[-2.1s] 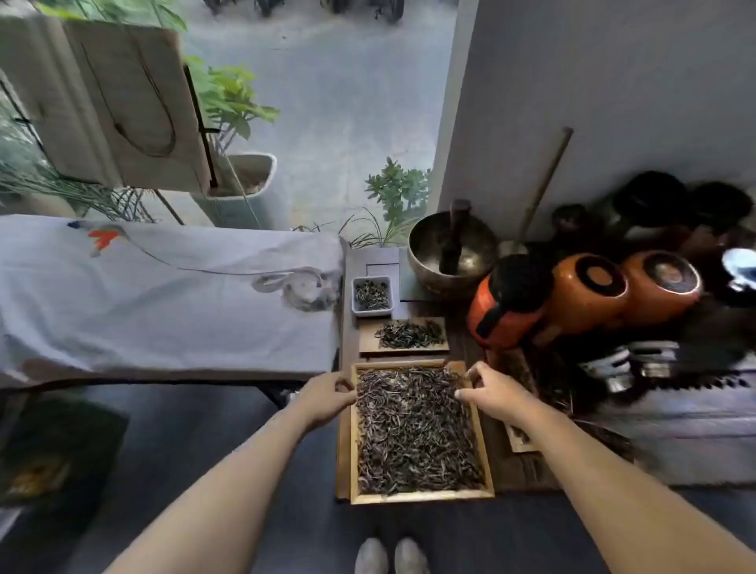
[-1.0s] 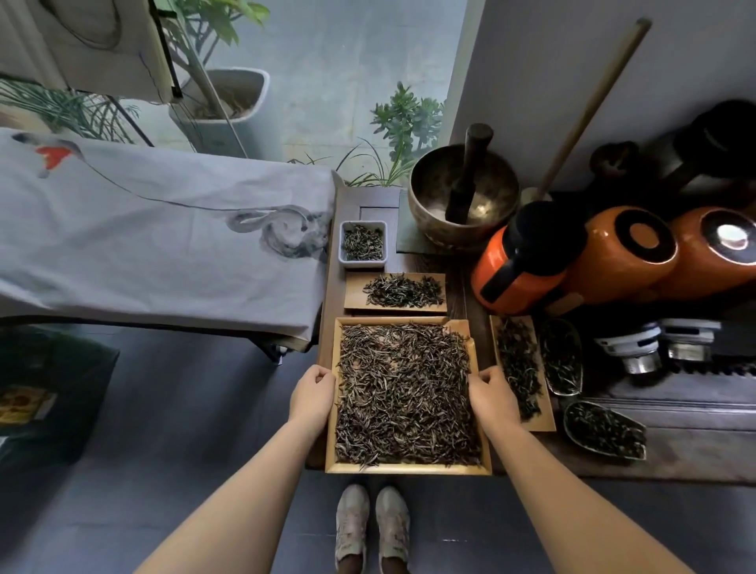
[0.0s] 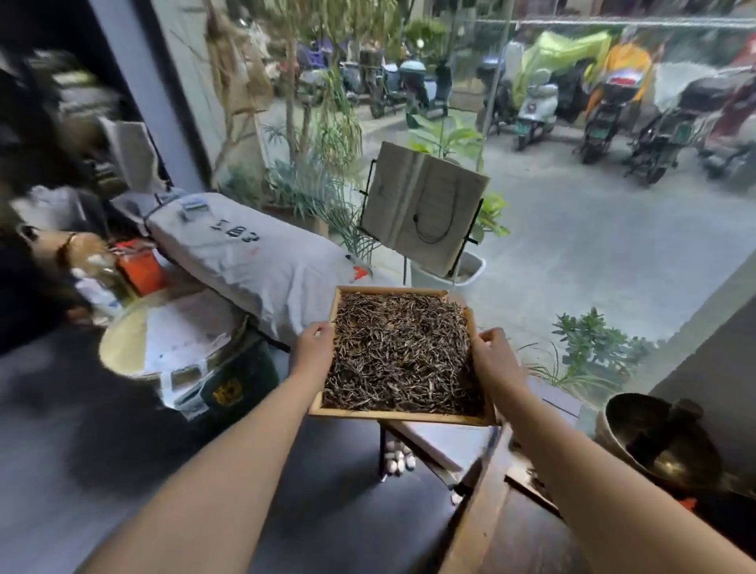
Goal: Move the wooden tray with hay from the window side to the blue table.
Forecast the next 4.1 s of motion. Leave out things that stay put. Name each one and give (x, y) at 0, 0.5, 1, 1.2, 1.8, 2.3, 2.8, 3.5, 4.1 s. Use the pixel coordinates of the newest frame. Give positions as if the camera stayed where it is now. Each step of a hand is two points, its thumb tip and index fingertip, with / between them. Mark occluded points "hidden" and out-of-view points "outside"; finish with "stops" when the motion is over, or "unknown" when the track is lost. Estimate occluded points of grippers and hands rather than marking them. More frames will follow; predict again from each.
square wooden tray with notched corner: (400, 354) (143, 297) outside outside outside outside outside hidden hidden
pile of dried hay strands: (399, 354) (127, 297) outside outside outside outside outside hidden hidden
left hand: (328, 322)/(341, 329) (17, 287)/(40, 284) outside outside outside outside unknown
right hand: (473, 331)/(473, 338) (230, 253)/(237, 261) outside outside outside outside outside unknown

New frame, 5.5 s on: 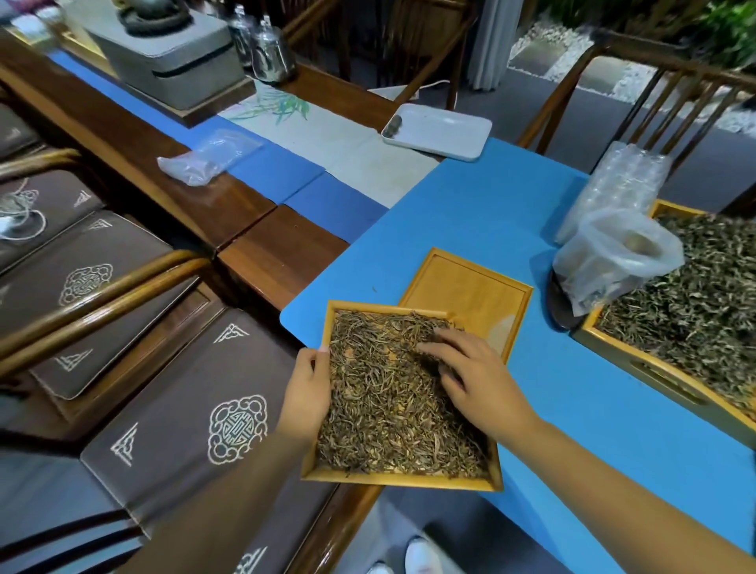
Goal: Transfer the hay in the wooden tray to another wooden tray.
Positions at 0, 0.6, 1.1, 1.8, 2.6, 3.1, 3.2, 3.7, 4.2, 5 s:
square wooden tray with notched corner: (398, 393) (393, 402) (391, 402) (393, 399) (390, 408) (394, 408) (392, 408) (387, 406) (382, 405) (384, 400)
pile of dried hay strands: (396, 396) (391, 411) (388, 412) (383, 414) (388, 429) (386, 427) (385, 427) (387, 433) (381, 438) (377, 423)
left hand: (323, 344)/(331, 364) (314, 355)/(322, 371) (308, 358)/(317, 371) (313, 355)/(320, 369) (309, 362)/(318, 380) (315, 363)/(322, 380) (312, 363)/(320, 381) (305, 363)/(314, 383) (298, 362)/(307, 377) (305, 353)/(313, 371)
right hand: (441, 366)/(419, 341) (452, 342)/(432, 331) (466, 322)/(456, 310) (398, 396)/(376, 372) (454, 337)/(448, 329) (361, 371)/(339, 348) (366, 368)/(345, 348) (422, 348)/(400, 339) (441, 333)/(431, 314) (443, 408)/(422, 376)

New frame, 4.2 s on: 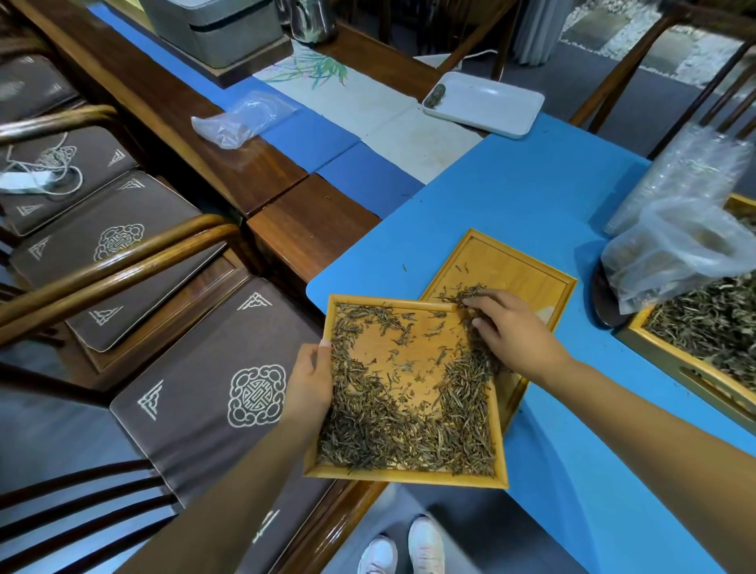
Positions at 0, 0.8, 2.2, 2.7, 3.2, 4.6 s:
square wooden tray with notched corner: (405, 388) (408, 384) (408, 377) (414, 375) (410, 377) (416, 391)
pile of dried hay strands: (404, 421) (403, 406) (390, 403) (387, 370) (457, 345) (496, 304)
left hand: (323, 337)/(331, 352) (330, 328)/(337, 347) (331, 323)/(340, 340) (339, 323)/(348, 343) (331, 324)/(343, 341) (336, 337)/(347, 353)
right hand: (474, 320)/(464, 299) (470, 397)/(451, 363) (397, 393)/(372, 366) (380, 417)/(356, 396) (423, 368)/(402, 343) (359, 362)/(337, 329)

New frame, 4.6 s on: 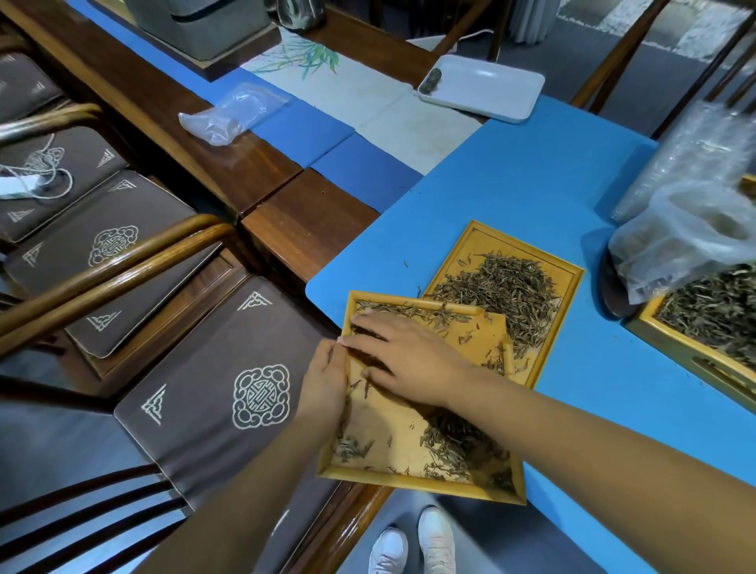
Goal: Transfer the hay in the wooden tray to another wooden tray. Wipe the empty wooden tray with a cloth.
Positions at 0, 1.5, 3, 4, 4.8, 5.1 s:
square wooden tray with notched corner: (423, 392) (392, 378) (392, 404) (450, 370) (657, 434) (716, 476)
left hand: (339, 339)/(350, 356) (307, 328)/(321, 343) (305, 347)/(320, 363) (365, 309)/(377, 326) (579, 320)/(585, 337) (643, 345)/(648, 366)
right hand: (363, 366)/(339, 332) (423, 449)/(387, 431) (495, 341)/(472, 325) (557, 318)/(551, 313) outside outside

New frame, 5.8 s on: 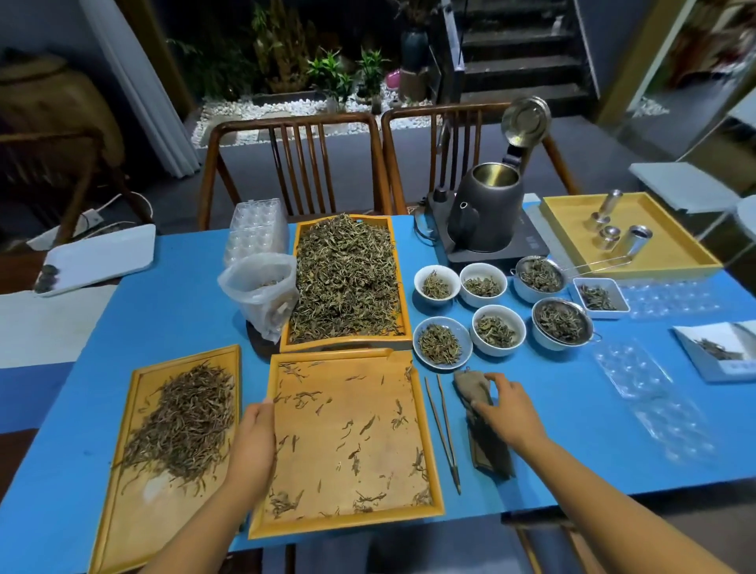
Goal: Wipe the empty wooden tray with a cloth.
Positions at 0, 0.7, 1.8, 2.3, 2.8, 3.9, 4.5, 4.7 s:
square wooden tray with notched corner: (345, 437) (341, 444) (221, 465) (150, 506) (147, 515) (142, 522) (150, 510) (146, 512)
gray folded cloth: (484, 424) (473, 405) (346, 385) (171, 422) (69, 529) (58, 479) (36, 502) (48, 494)
left hand: (267, 396)/(282, 410) (264, 407)/(277, 422) (109, 462)/(133, 457) (27, 519)/(62, 528) (32, 540)/(47, 568) outside/(46, 558) (10, 550)/(62, 546) (8, 550)/(55, 551)
right hand: (473, 403)/(483, 377) (469, 419)/(467, 375) (334, 374)/(328, 345) (162, 422)/(145, 384) (48, 534)/(18, 496) (77, 489)/(33, 471) (56, 513)/(16, 499) (69, 504)/(28, 492)

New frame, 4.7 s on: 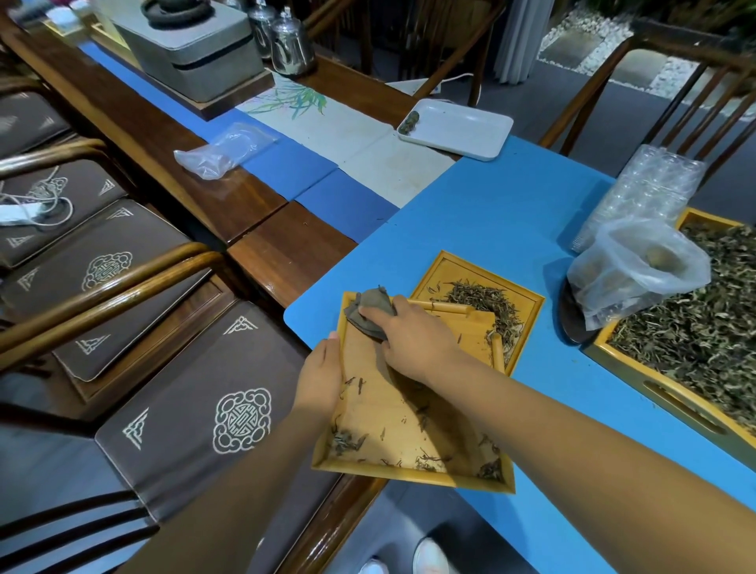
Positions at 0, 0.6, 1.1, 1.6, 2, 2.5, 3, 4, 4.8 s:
square wooden tray with notched corner: (413, 388) (399, 378) (379, 380) (384, 360) (407, 350) (410, 346) (402, 339) (400, 329) (374, 333)
gray folded cloth: (371, 314) (426, 315) (475, 310) (426, 289) (358, 315) (362, 353) (353, 388) (361, 382) (451, 346)
left hand: (331, 330)/(349, 356) (315, 324)/(333, 350) (294, 328)/(315, 350) (301, 315)/(325, 337) (326, 302)/(350, 319) (330, 300)/(354, 314) (325, 296)/(348, 313) (323, 298)/(337, 307) (294, 297)/(318, 313)
right hand: (379, 334)/(361, 300) (441, 333)/(416, 302) (486, 326)/(465, 297) (433, 304)/(414, 268) (367, 330)/(349, 286) (373, 372)/(340, 335) (377, 402)/(330, 381) (394, 387)/(350, 374) (481, 342)/(437, 336)

